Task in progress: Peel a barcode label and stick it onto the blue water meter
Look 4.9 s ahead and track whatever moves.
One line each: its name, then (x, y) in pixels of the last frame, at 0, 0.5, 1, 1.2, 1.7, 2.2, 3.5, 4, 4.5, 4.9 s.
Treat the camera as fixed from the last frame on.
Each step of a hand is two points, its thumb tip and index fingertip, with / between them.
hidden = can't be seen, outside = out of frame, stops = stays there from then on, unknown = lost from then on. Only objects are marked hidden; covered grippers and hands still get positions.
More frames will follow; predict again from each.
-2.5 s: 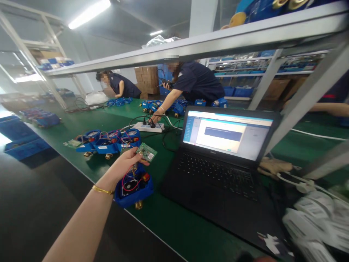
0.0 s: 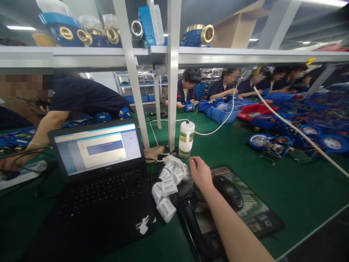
strip of white barcode labels: (170, 186) (170, 186) (170, 185) (170, 185) (170, 185) (174, 183) (170, 182) (172, 177) (177, 170) (185, 175)
right hand: (192, 161)/(189, 161) (191, 162)/(188, 163) (190, 162)/(187, 162) (190, 162)/(187, 162) (192, 161)/(188, 161) (194, 160)/(190, 156) (191, 164)/(188, 158) (187, 160)/(185, 163) (188, 159)/(184, 153) (198, 159)/(192, 151)

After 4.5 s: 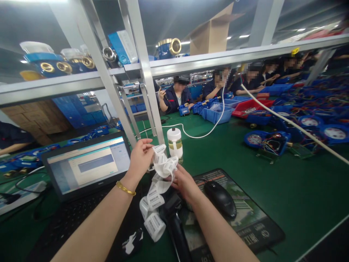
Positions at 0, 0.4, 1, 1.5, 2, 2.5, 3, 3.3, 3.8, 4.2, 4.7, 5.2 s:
strip of white barcode labels: (161, 182) (167, 187) (170, 187) (168, 184) (162, 184) (154, 184) (162, 186) (161, 187) (159, 189) (159, 186) (161, 185) (162, 184)
left hand: (153, 150)/(152, 142) (149, 160)/(147, 153) (175, 175)/(169, 182) (168, 174)/(162, 175) (161, 174)/(156, 173) (148, 160)/(148, 161) (164, 175)/(165, 173) (167, 184)/(170, 176) (163, 178)/(166, 176) (158, 170)/(157, 166) (161, 170)/(163, 166) (161, 178)/(159, 182)
right hand: (173, 168)/(172, 162) (179, 169)/(177, 160) (181, 166)/(181, 161) (178, 168)/(179, 161) (185, 163)/(185, 162) (163, 189)/(160, 188) (170, 175)/(171, 179) (176, 168)/(170, 168) (168, 183)/(165, 180) (166, 181)/(169, 178) (164, 180)/(163, 183) (171, 175)/(166, 180)

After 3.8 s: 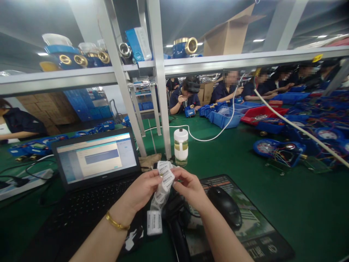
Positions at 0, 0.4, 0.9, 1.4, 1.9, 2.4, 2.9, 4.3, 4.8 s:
strip of white barcode labels: (163, 188) (162, 186) (165, 185) (166, 184) (161, 186) (162, 187) (159, 189) (167, 186) (173, 187)
left hand: (170, 178)/(172, 176) (164, 168)/(163, 164) (168, 170)/(169, 165) (167, 178)/(164, 181) (160, 169)/(157, 173) (167, 182)/(167, 177) (159, 172)/(160, 167) (158, 174)/(160, 170) (83, 246)/(82, 222)
right hand: (173, 183)/(171, 180) (172, 181)/(175, 179) (169, 179)/(168, 183) (177, 175)/(172, 180) (171, 189)/(168, 186) (169, 185)/(169, 187) (170, 190)/(169, 192) (171, 191)/(170, 189) unknown

